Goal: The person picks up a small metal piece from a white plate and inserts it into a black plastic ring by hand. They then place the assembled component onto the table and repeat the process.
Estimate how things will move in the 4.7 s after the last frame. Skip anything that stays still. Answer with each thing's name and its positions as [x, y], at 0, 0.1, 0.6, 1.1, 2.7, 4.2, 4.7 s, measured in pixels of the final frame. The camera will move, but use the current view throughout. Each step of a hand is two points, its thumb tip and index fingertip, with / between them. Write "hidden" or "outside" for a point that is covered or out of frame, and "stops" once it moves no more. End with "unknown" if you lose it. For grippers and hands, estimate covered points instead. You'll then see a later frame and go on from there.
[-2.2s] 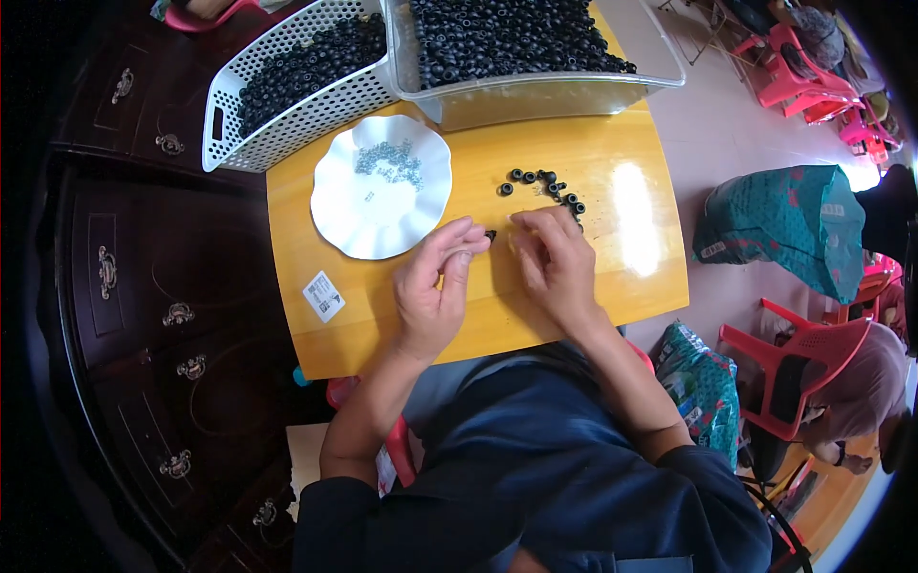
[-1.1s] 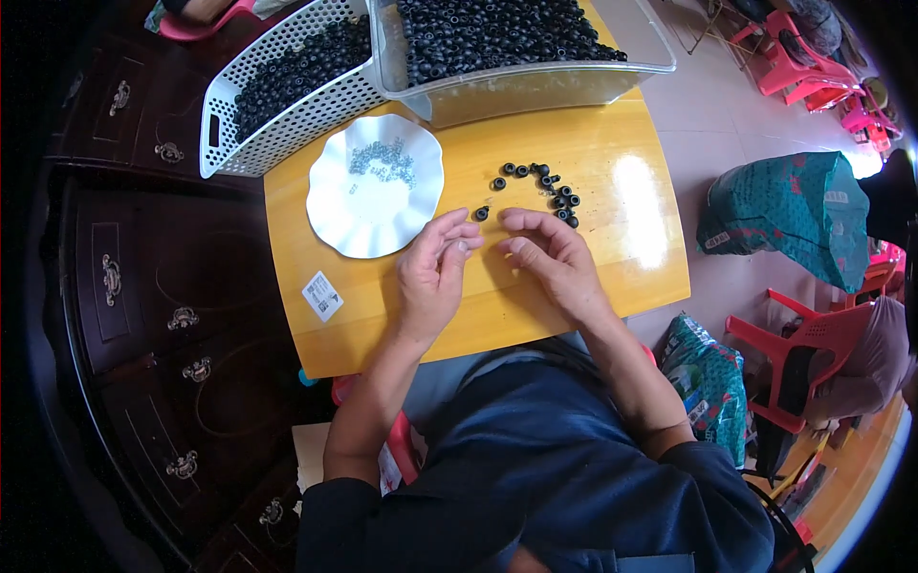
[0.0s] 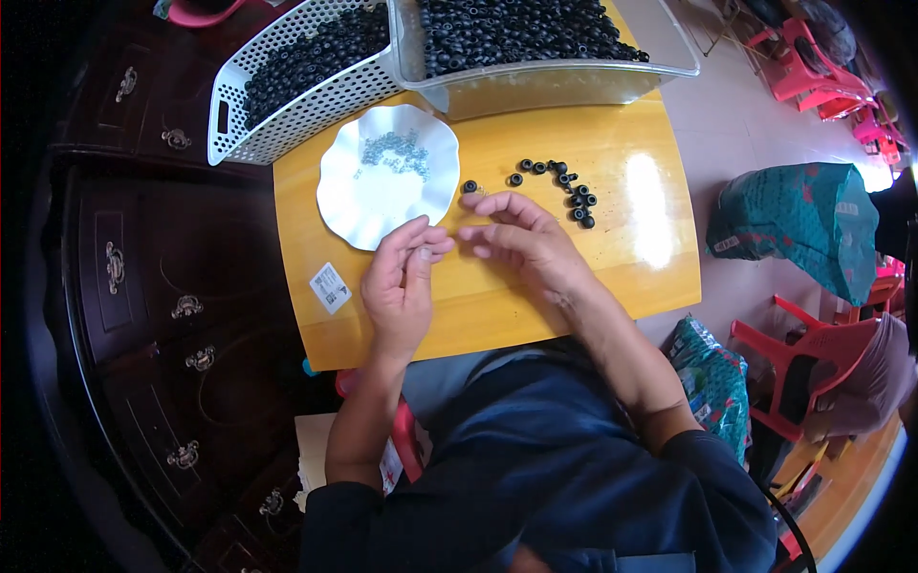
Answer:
black plastic ring: [515, 179] [515, 179] [523, 155] stops
left hand: [426, 247]/[426, 221] [422, 250]/[421, 224] [440, 259]/[441, 232] [470, 248]/[477, 222] [518, 232]/[525, 225] [455, 268]/[461, 257] [457, 279]/[461, 271]
right hand: [490, 227]/[481, 207] [505, 219]/[497, 199] [543, 182]/[528, 169] [499, 261]/[476, 263] [596, 230]/[601, 222] [551, 233]/[563, 228] [548, 236]/[559, 233]

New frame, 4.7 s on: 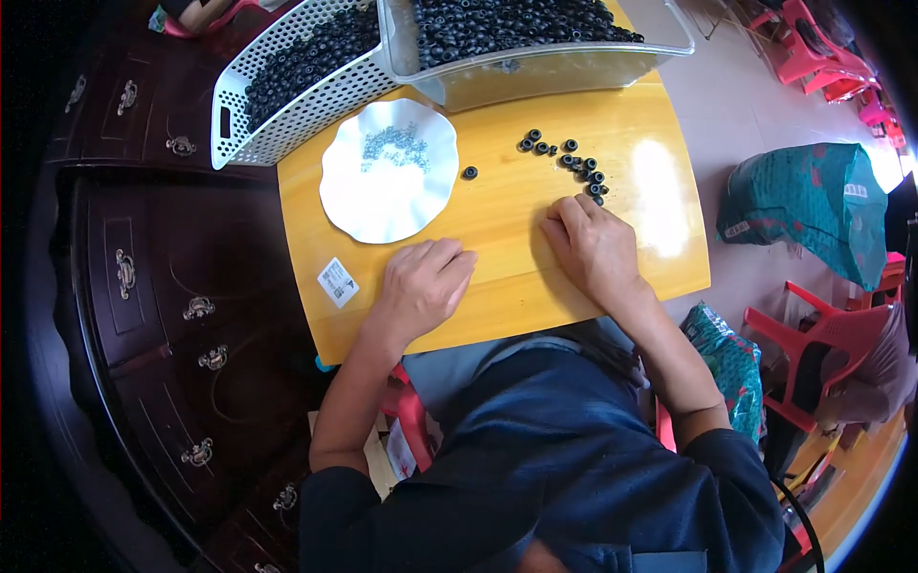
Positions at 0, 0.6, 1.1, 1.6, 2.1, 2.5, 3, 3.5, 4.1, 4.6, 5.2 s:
black plastic ring: [597, 202] [597, 202] [597, 202] [597, 202] [599, 220] [588, 236] [592, 222] [584, 226] [600, 229] [606, 212] [596, 216]
small metal spring: hidden hidden hidden [510, 266] [574, 223] [587, 237] hidden hidden hidden hidden hidden
small black plastic plug: [552, 150] [552, 150] [552, 150] [552, 150] [552, 150] [552, 150] [552, 150] [552, 150] [552, 150] [569, 174] [593, 211]
left hand: [463, 269]/[467, 261] [463, 280]/[460, 276] [470, 280]/[473, 274] [502, 267]/[500, 258] [565, 229]/[566, 216] [573, 240]/[577, 231] [567, 233]/[569, 220] [575, 238]/[581, 228] [568, 209]/[571, 183] [544, 155]/[547, 140] [584, 213]/[585, 200]
right hand: [553, 224]/[565, 220] [426, 210]/[435, 195] [580, 190]/[584, 182] [595, 207]/[609, 200] [604, 228]/[599, 209] [593, 240]/[589, 221] [607, 226]/[592, 207] [598, 230]/[581, 215] [610, 228]/[592, 221] [621, 213]/[596, 198] [611, 221]/[595, 205]

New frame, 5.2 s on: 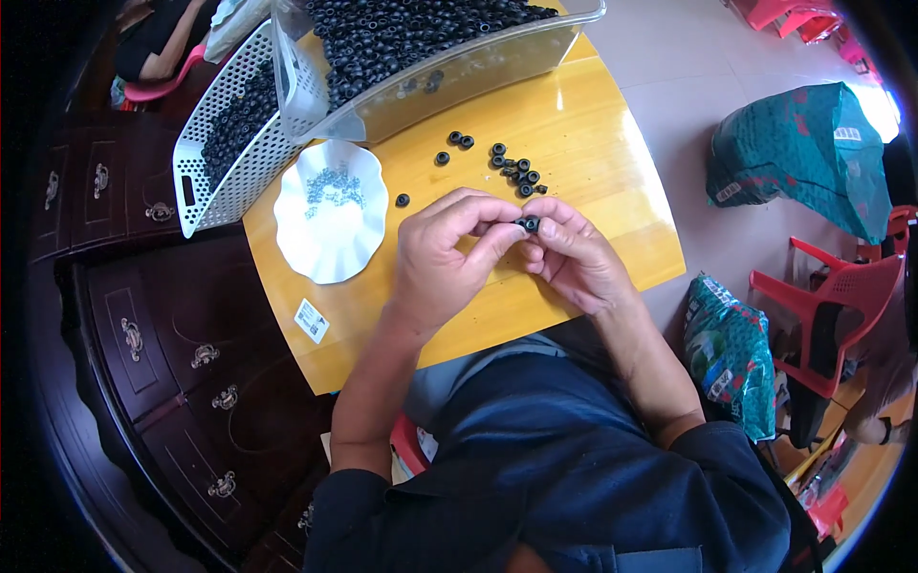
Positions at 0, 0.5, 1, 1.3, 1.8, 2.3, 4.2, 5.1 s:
black plastic ring: [531, 223] [530, 230] [525, 240] [529, 254] [531, 268] [450, 232] hidden hidden
black plastic ring: [442, 158] [442, 158] [442, 158] [442, 158] [442, 158] [442, 158] [521, 244] [518, 241]
left hand: [513, 224]/[511, 211] [516, 238]/[514, 228] [513, 254]/[510, 237] [516, 269]/[526, 238] [531, 285]/[524, 269] [452, 247]/[452, 226] [309, 231]/[300, 217] [320, 225]/[315, 220]
right hand: [549, 226]/[531, 210] [544, 229]/[531, 215] [537, 237]/[524, 225] [533, 254]/[539, 233] [537, 270]/[548, 241] [524, 266]/[535, 253] [527, 239]/[513, 233] [526, 237]/[511, 231]

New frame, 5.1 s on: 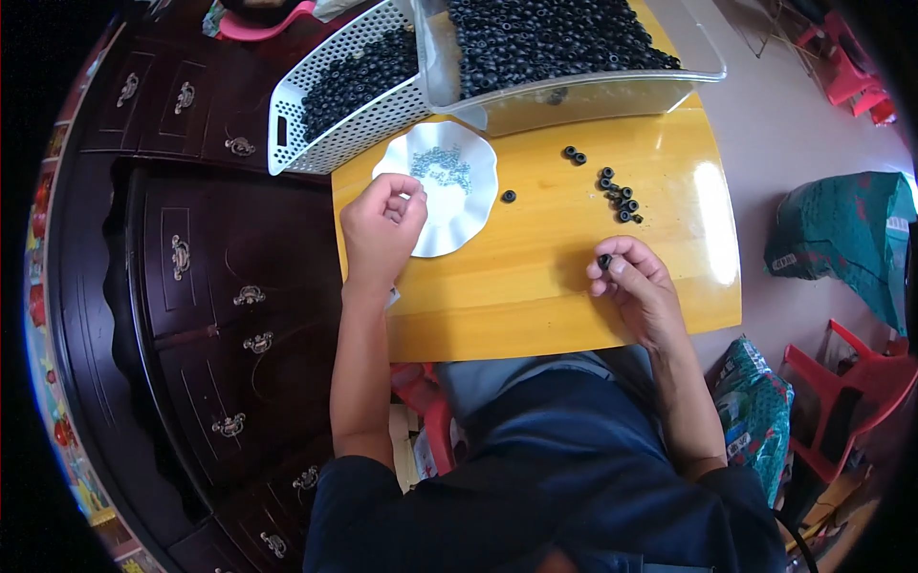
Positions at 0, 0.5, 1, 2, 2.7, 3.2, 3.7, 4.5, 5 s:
black plastic ring: [604, 261] [600, 257] [600, 260] [690, 232] [653, 236] [641, 239] [638, 238] [630, 242] [626, 271]
small metal spring: [422, 193] [572, 248] [605, 260] hidden hidden hidden hidden hidden hidden
small black plastic plug: [637, 218] [637, 218] [637, 218] hidden [634, 221] [644, 235] [637, 237] [630, 242] hidden
left hand: [420, 199]/[417, 193] [559, 250]/[568, 236] [592, 260]/[598, 250] [633, 221]/[638, 211] [622, 225]/[632, 203] [637, 237]/[644, 225] [625, 240]/[630, 227] [617, 245]/[620, 235] [615, 284]/[637, 250]
right hand: [615, 259]/[601, 250] [611, 260]/[601, 246] [610, 265]/[599, 250] [701, 238]/[694, 216] [666, 240]/[658, 220] [657, 246]/[647, 228] [652, 243]/[646, 228] [644, 247]/[640, 231] [642, 267]/[642, 250]

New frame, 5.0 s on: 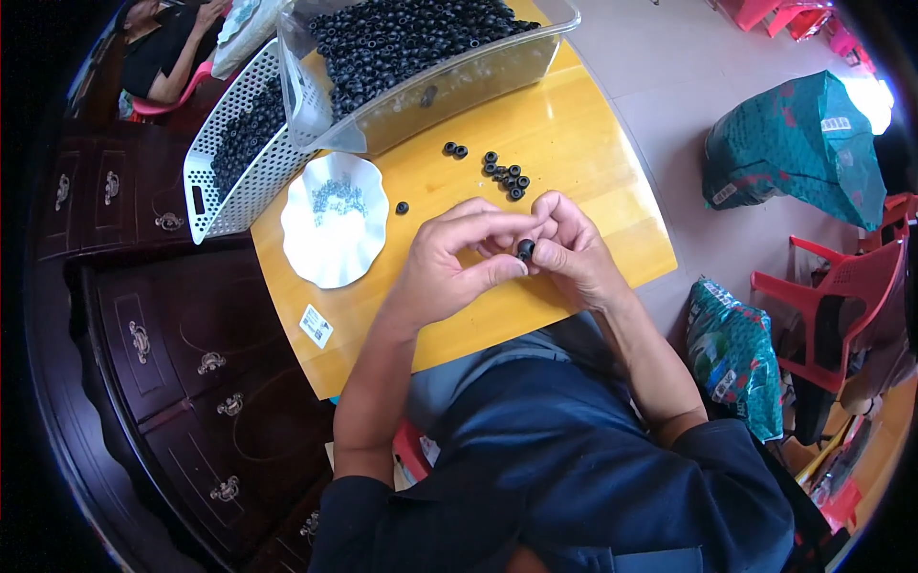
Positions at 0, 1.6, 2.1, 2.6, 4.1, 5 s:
black plastic ring: [460, 150] [460, 150] [460, 150] [460, 150] [459, 153] [490, 211]
small metal spring: hidden hidden hidden hidden [426, 280] [460, 247]
left hand: [517, 266]/[529, 225] [331, 215]/[331, 201] [365, 225]/[368, 216] [365, 226]/[365, 217] [422, 286]/[419, 279] [454, 253]/[448, 243]

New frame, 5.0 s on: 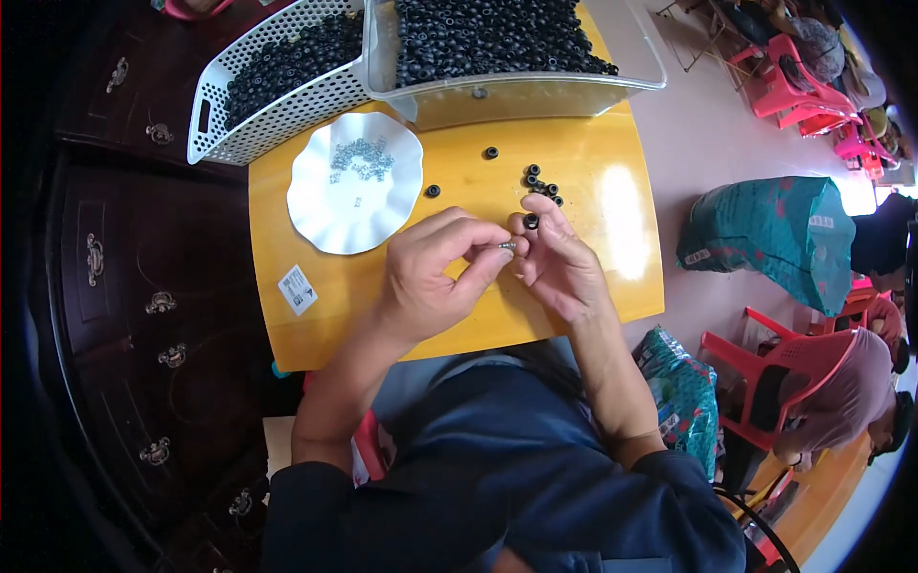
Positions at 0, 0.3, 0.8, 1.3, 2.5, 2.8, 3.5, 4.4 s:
black plastic ring: [531, 221] [523, 238] [516, 257] hidden [544, 231] [546, 225] [532, 235] [528, 269]
small black plastic plug: hidden hidden hidden hidden hidden [527, 208] [534, 236] hidden
left hand: [497, 250]/[498, 240] [509, 246]/[514, 239] [509, 259]/[515, 250] [505, 275]/[502, 265] [519, 193]/[519, 181] [520, 212]/[519, 205] [523, 240]/[525, 229] [527, 282]/[542, 255]
right hand: [549, 216]/[530, 203] [543, 234]/[525, 224] [533, 250]/[515, 246] [521, 263]/[506, 265] [565, 223]/[539, 217] [566, 221]/[540, 212] [543, 235]/[530, 229] [532, 263]/[524, 269]

